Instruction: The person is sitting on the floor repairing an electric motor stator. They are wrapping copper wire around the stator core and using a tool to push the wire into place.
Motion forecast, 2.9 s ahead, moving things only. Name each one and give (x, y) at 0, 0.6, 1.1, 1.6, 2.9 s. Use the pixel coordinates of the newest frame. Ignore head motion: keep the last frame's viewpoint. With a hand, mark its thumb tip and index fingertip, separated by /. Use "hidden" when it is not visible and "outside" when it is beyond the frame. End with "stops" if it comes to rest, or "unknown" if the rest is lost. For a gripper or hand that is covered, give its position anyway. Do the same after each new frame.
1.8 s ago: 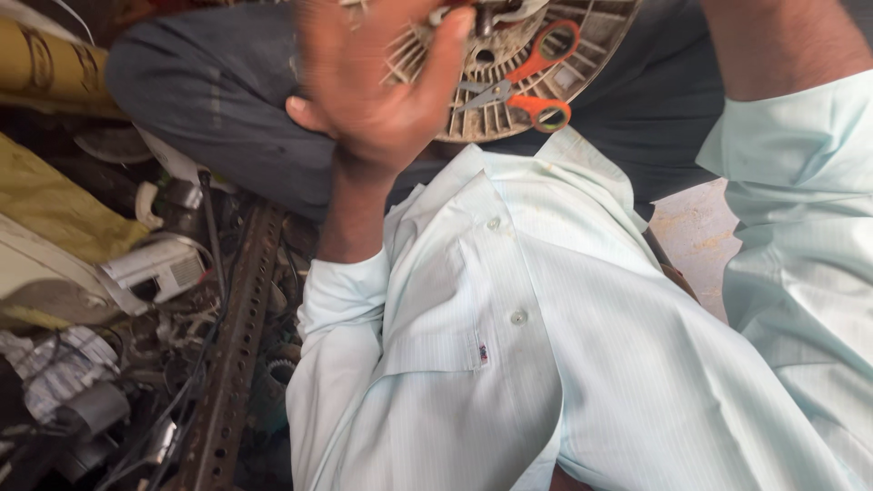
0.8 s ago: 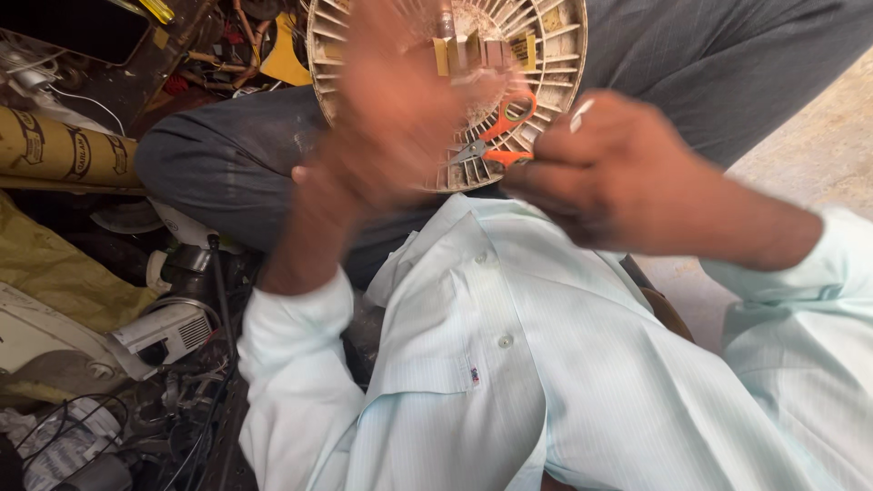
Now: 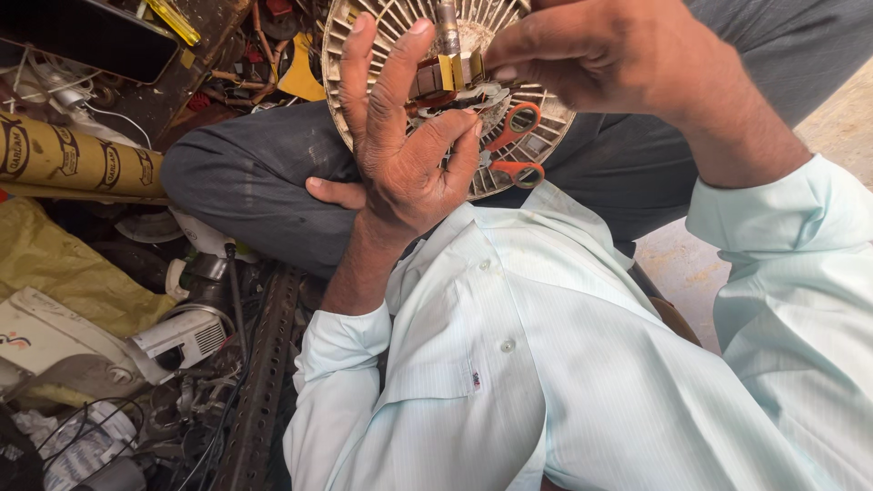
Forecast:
motor stator with shaft: (453, 76) (449, 85) (457, 92) (435, 85) (467, 58)
left hand: (480, 119)/(473, 119) (452, 111)/(382, 34) (464, 134)/(451, 102) (470, 134)/(457, 101) (470, 91)/(465, 59)
right hand: (520, 73)/(511, 59) (516, 96)/(519, 38) (465, 113)/(458, 63) (475, 108)/(480, 61) (511, 65)/(516, 37)

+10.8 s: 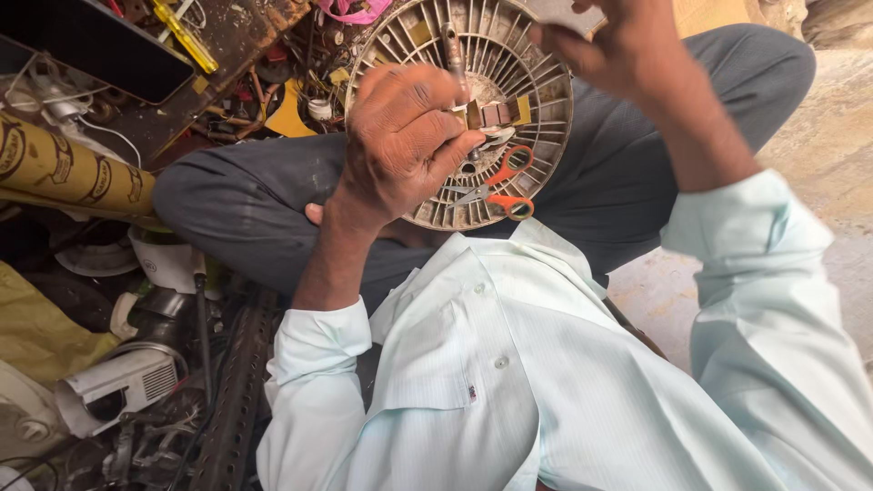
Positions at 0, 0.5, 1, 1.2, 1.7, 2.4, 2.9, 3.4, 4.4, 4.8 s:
orange-handled scissors: (496, 190) (488, 192) (510, 224) (494, 231) (477, 202) (459, 175) (454, 178) (445, 211) (431, 204) (434, 194)
motor stator with shaft: (471, 117) (474, 130) (470, 171) (468, 152) (464, 132) (453, 106) (445, 120) (436, 166) stops
left hand: (484, 138)/(463, 126) (474, 137)/(475, 117) (434, 138)/(455, 124) (460, 133)/(467, 130) (451, 126)/(458, 123) (451, 130)/(453, 115) (452, 118)/(452, 116) (399, 117)/(382, 101) (422, 147)/(433, 140) (433, 149)/(434, 146)
right hand: (554, 51)/(576, 23) (518, 211)/(487, 190) (525, 233)/(507, 191) (518, 259)/(484, 200) (515, 223)/(465, 189) (493, 203)/(453, 170) (495, 197)/(456, 163) (503, 227)/(459, 198) (455, 219)/(440, 189) (459, 208)/(443, 180)

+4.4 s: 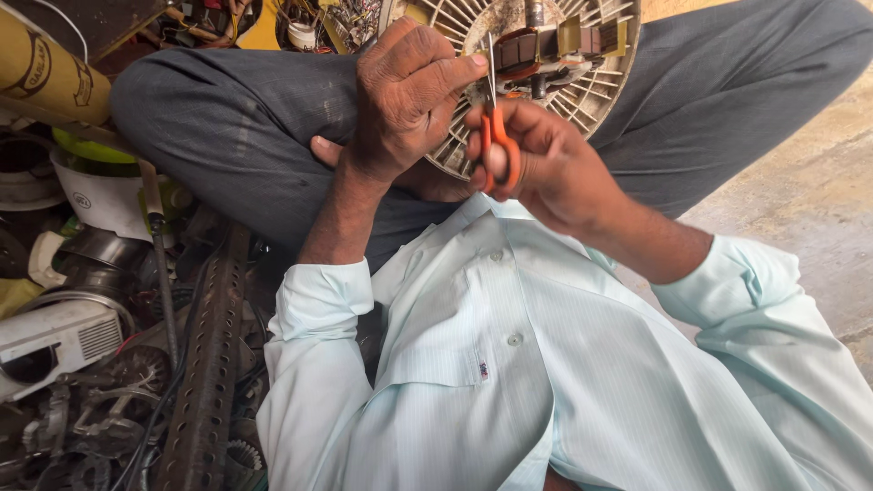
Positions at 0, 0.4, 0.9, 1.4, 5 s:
orange-handled scissors: (495, 130) (497, 115) (512, 174) hidden (557, 105)
left hand: (458, 72)/(481, 60) (472, 76)/(480, 68) outside outside outside
right hand: (493, 161)/(472, 127) (499, 149)/(477, 116) (530, 206)/(508, 138) (546, 169)/(525, 154) (628, 108)/(604, 74)

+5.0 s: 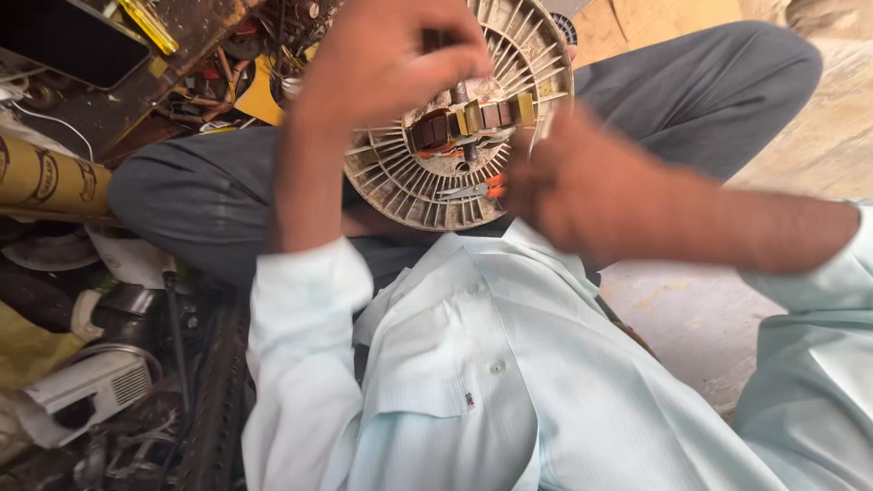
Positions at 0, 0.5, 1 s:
left hand: (483, 84)/(459, 67) (468, 65)/(452, 53) (478, 75)/(454, 65)
right hand: (561, 173)/(533, 148) (543, 156)/(533, 142) (560, 75)/(553, 51)

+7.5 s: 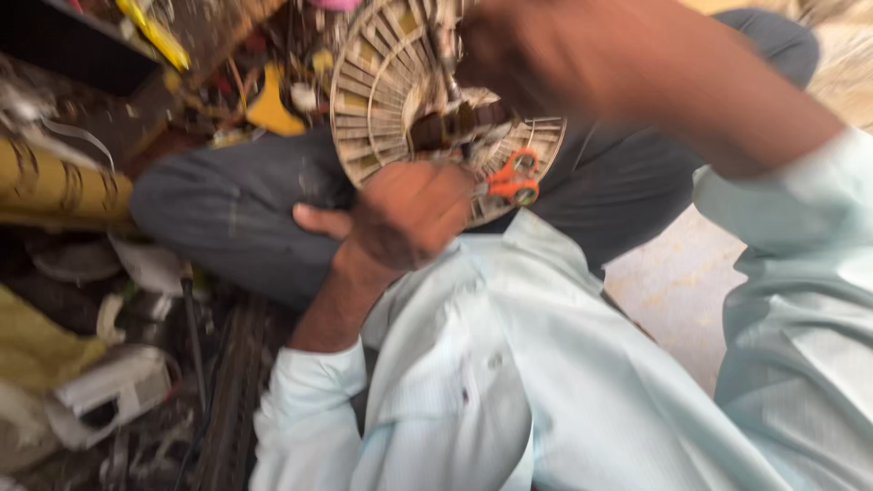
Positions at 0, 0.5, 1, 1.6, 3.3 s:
left hand: (466, 142)/(448, 140) (461, 86)/(459, 72) (423, 117)/(411, 106) (479, 135)/(477, 122) (435, 127)/(421, 121)
right hand: (500, 81)/(496, 69) (540, 166)/(530, 143) (542, 25)/(539, 11) (539, 56)/(529, 45) unknown

